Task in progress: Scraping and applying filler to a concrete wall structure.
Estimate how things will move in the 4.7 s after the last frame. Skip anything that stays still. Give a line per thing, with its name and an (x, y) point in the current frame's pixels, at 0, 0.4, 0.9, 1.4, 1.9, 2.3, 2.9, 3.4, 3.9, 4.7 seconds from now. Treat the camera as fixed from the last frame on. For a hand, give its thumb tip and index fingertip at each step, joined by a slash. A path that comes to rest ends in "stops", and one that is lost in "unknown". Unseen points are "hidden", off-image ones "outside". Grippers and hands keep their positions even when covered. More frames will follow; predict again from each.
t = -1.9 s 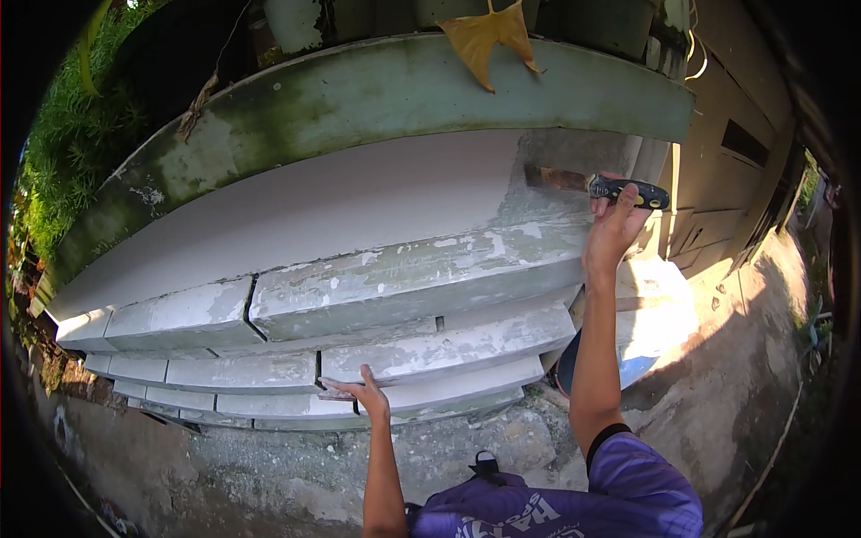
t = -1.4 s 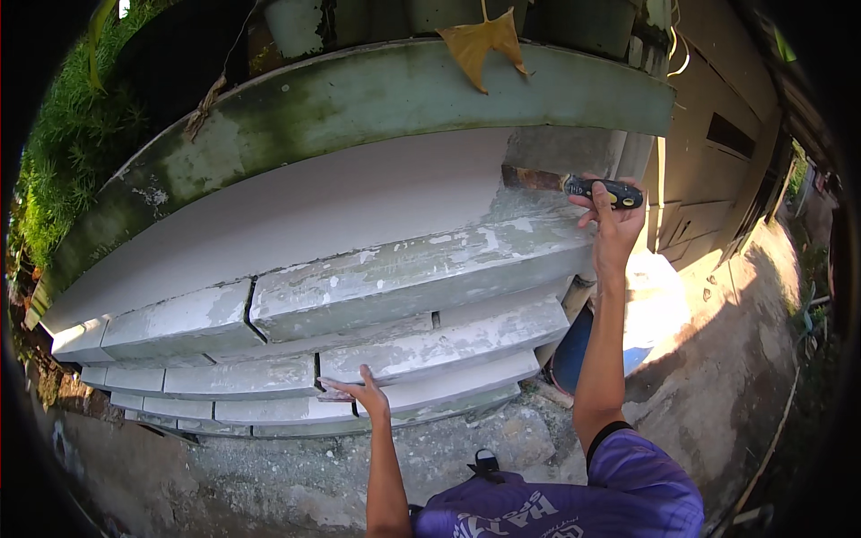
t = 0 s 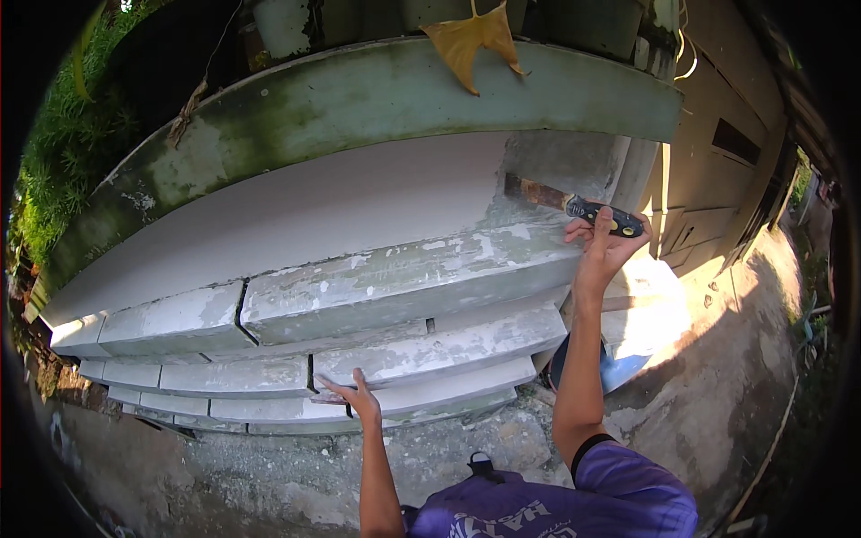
putty knife with black and yellow handle: (572, 204) (562, 211) (562, 208) (560, 213) (577, 214) (567, 217) (562, 221) (565, 225) (576, 219) (585, 197)
right hand: (609, 207)/(628, 209) (601, 215)/(619, 215) (602, 215)/(622, 218) (601, 219)/(621, 223) (599, 220)/(618, 224) (601, 224)/(620, 227) (594, 229)/(613, 235) (599, 236)/(618, 240) (603, 230)/(620, 236) (611, 206)/(628, 214)

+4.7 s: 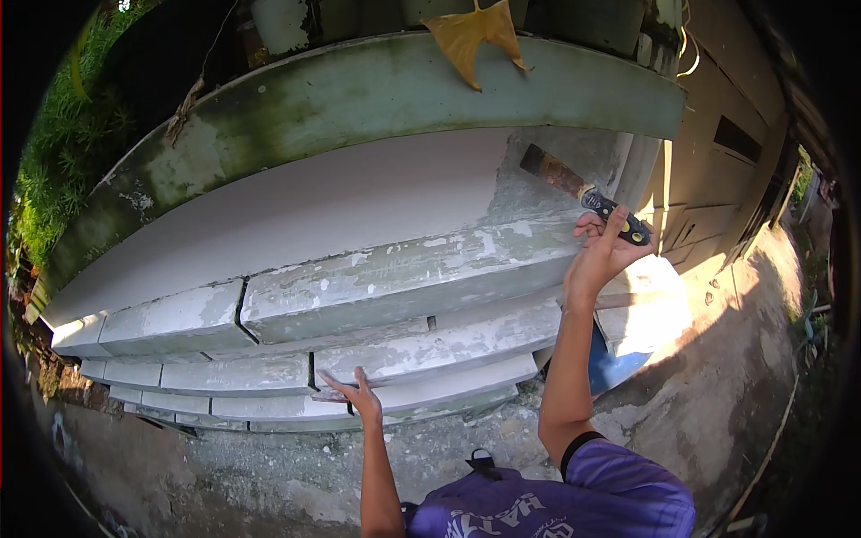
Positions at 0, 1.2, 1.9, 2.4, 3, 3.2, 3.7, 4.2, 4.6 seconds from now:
putty knife with black and yellow handle: (587, 195) (570, 186) (574, 195) (599, 183) (578, 175) (598, 175) (593, 165) (584, 147) (594, 147)
right hand: (613, 205)/(630, 213) (608, 200)/(624, 209) (617, 211)/(632, 221) (627, 195)/(636, 209) (618, 187)/(627, 203) (626, 187)/(634, 202) (627, 171)/(634, 186) (617, 149)/(636, 161) (637, 152)/(655, 166)

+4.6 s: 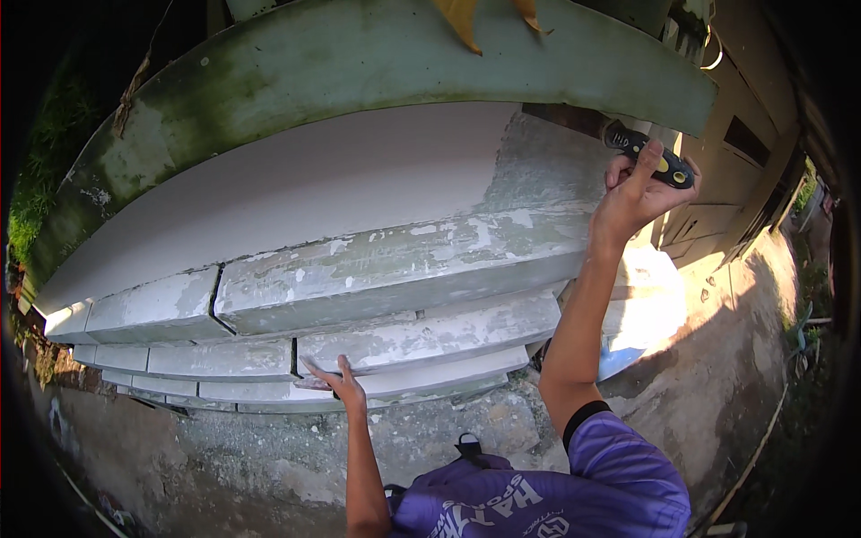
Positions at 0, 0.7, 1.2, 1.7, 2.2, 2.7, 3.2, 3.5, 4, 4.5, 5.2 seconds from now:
putty knife with black and yellow handle: (611, 133) (608, 132) (606, 138) (603, 141) (602, 137) (601, 136) (599, 147) (595, 151) (591, 162) (592, 161) (631, 144)
right hand: (660, 144)/(677, 161) (662, 144)/(679, 161) (662, 148)/(681, 168) (658, 152)/(677, 171) (657, 150)/(679, 170) (657, 145)/(679, 167) (649, 150)/(669, 168) (649, 164)/(669, 182) (640, 173)/(660, 192) (646, 177)/(661, 194) (665, 148)/(681, 169)

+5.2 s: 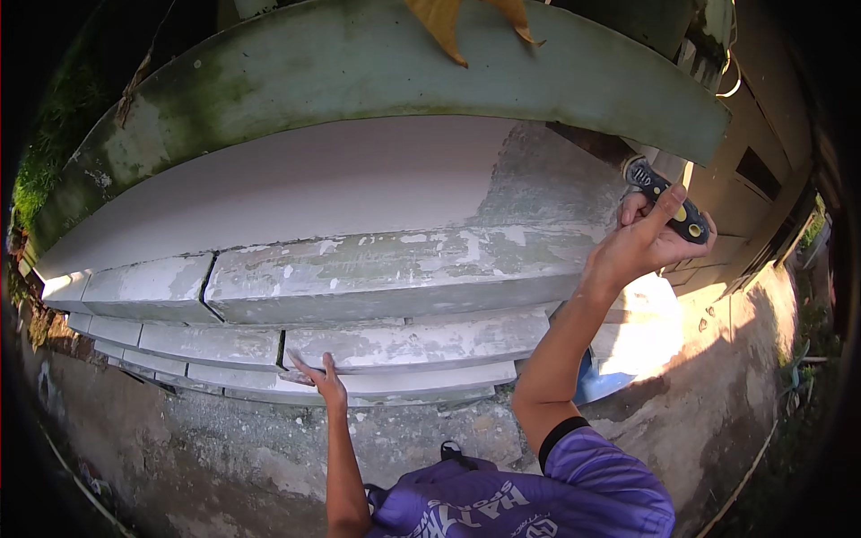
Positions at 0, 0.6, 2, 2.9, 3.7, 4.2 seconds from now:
putty knife with black and yellow handle: (634, 169) (608, 156) (410, 429) (411, 482) (539, 439) (558, 405)
left hand: (323, 353)/(287, 350) (325, 354)/(288, 350) (300, 478)/(283, 465) (289, 472)/(287, 459) (329, 465)/(313, 448) (391, 295)/(345, 254)
right hand: (668, 177)/(684, 200) (662, 169)/(685, 192) (457, 422)/(450, 416) (418, 507)/(409, 488) (514, 461)/(527, 431) (542, 433)/(548, 404)

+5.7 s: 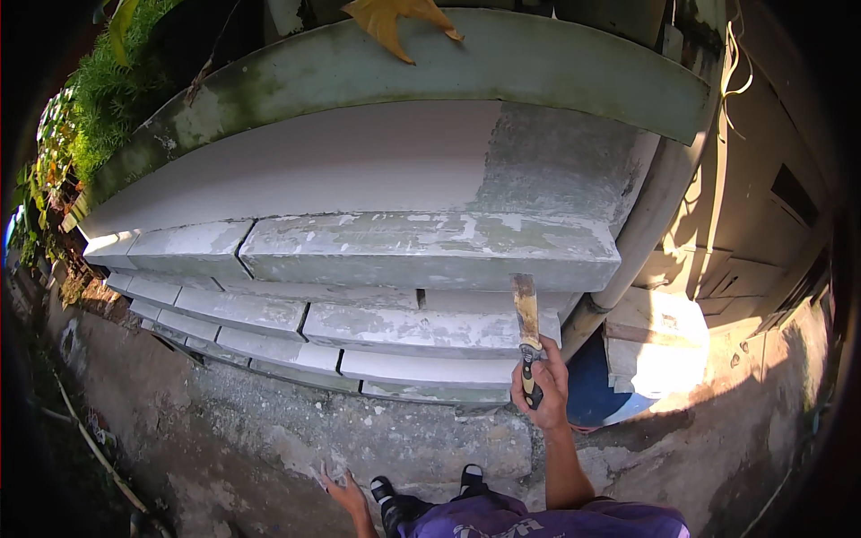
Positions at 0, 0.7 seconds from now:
putty knife with black and yellow handle: (530, 343) (438, 423)
left hand: (349, 475)/(324, 466) (301, 443)/(289, 429)
right hand: (536, 364)/(526, 338) (430, 441)/(437, 422)

